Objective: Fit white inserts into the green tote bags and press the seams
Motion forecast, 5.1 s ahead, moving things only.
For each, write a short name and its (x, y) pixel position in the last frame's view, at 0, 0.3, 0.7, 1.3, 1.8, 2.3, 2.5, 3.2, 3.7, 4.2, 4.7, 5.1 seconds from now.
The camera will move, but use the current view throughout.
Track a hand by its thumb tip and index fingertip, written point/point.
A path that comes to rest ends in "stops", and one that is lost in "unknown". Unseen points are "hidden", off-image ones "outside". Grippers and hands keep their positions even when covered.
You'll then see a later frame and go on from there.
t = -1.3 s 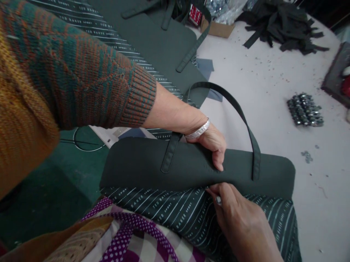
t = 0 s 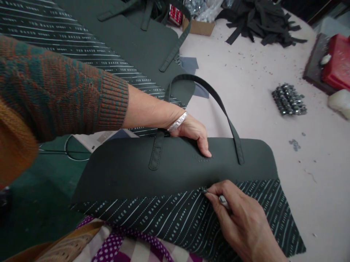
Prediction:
green tote panel with white backing: (186, 192) (187, 190) (186, 188) (189, 183) (184, 146) (180, 114) (196, 140) (183, 143) (181, 140) (187, 144) (187, 144) (190, 139)
white tape-wrapped hand tool: (223, 201) (219, 200) (217, 192) (215, 185) (319, 172) (338, 176) (340, 174) (225, 164) (223, 162) (246, 159) (247, 173) (244, 172)
small metal stud: (205, 191) (202, 188) (200, 183) hidden hidden hidden hidden hidden (193, 143) (196, 143) stops
right hand: (213, 195)/(210, 200) (212, 194)/(208, 199) (208, 186)/(208, 191) (205, 179)/(210, 187) (309, 165)/(302, 161) (282, 144)/(287, 141) (281, 143)/(286, 141) (197, 140)/(203, 150) (200, 141)/(201, 145) (227, 127)/(224, 130) (249, 149)/(241, 150) (247, 145)/(240, 147)

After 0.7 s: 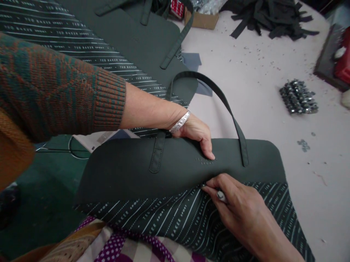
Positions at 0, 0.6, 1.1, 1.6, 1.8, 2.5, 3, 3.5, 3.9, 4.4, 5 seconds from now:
green tote panel with white backing: (189, 191) (191, 185) (187, 147) (183, 113) (199, 140) (185, 144) (183, 140) (189, 145) (189, 145) (193, 138) (191, 138)
white tape-wrapped hand tool: (221, 196) (219, 187) (333, 175) outside outside (230, 166) (228, 164) (254, 162) (255, 178) (253, 177) (235, 151)
small metal stud: (203, 186) hidden hidden hidden hidden hidden (196, 143) (199, 144) stops
right hand: (211, 188)/(212, 194) (209, 182)/(214, 189) (321, 168)/(313, 163) (290, 144)/(296, 141) (289, 143)/(295, 141) (201, 140)/(206, 150) (203, 141)/(205, 146) (233, 127)/(229, 130) (258, 152)/(249, 153) (256, 148)/(248, 149) (267, 136)/(262, 141)

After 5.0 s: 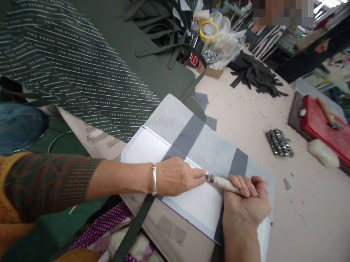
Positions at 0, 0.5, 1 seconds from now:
right hand: (263, 178)/(259, 182) (271, 174)/(259, 178) (269, 179)/(259, 183)

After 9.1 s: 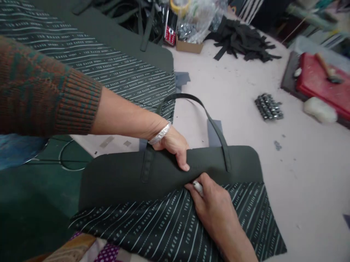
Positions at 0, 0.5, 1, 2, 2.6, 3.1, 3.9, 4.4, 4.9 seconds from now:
green tote panel with white backing: (178, 193) (173, 156) (168, 124) (185, 154) (183, 152) stops
white tape-wrapped hand tool: (198, 188) (297, 166) (301, 168) (204, 155) (201, 156) (200, 157) (206, 161) (221, 165) (227, 181)
right hand: (188, 186)/(194, 191) (286, 162)/(281, 162) (269, 149)/(274, 148) (192, 154)/(194, 162) (192, 155)/(195, 162) (189, 155)/(189, 159) (189, 153)/(191, 157) (204, 145)/(206, 147) (251, 160)/(241, 164)

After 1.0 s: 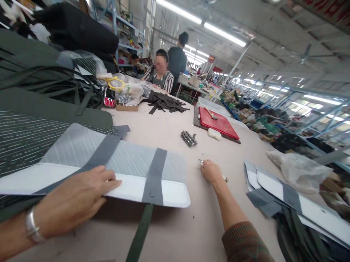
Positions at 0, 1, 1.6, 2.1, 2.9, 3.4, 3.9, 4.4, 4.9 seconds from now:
green tote panel with white backing: (109, 173) (132, 199) (129, 197) (130, 196) (130, 196) (129, 198) (129, 198) (131, 194) (129, 195)
white tape-wrapped hand tool: (218, 173) (145, 192) (144, 194) (142, 195) (147, 197) (152, 195) (156, 206) (159, 196) (153, 194)
left hand: (100, 197)/(120, 194) (115, 259)/(122, 230) (115, 259)/(118, 233) (115, 259)/(117, 233) (116, 261)/(114, 238) outside (48, 233)/(71, 218) (120, 212)/(128, 205) (116, 209)/(125, 206)
right hand: (199, 167)/(202, 165) (134, 195)/(138, 203) (135, 197)/(140, 203) (131, 198)/(134, 202) (132, 196)/(136, 199) (138, 183)/(144, 183) (166, 182)/(162, 188) (177, 174)/(171, 180) (168, 174)/(165, 180)

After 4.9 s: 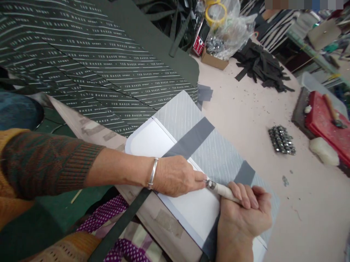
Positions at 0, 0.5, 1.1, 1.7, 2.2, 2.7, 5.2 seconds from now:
white tape-wrapped hand tool: (232, 194) (241, 199) (241, 203) (224, 176) (213, 161) (202, 161) outside
left hand: (193, 185)/(199, 186) (192, 185)/(197, 187) (191, 186)/(198, 187) (190, 185)/(192, 184) (190, 184)/(194, 184) (191, 185)/(184, 185) (272, 227)/(284, 233)
right hand: (269, 190)/(261, 195) (283, 195)/(264, 196) (290, 203)/(263, 199) (221, 150)/(213, 161) (203, 136)/(198, 149) (187, 146)/(186, 158) outside

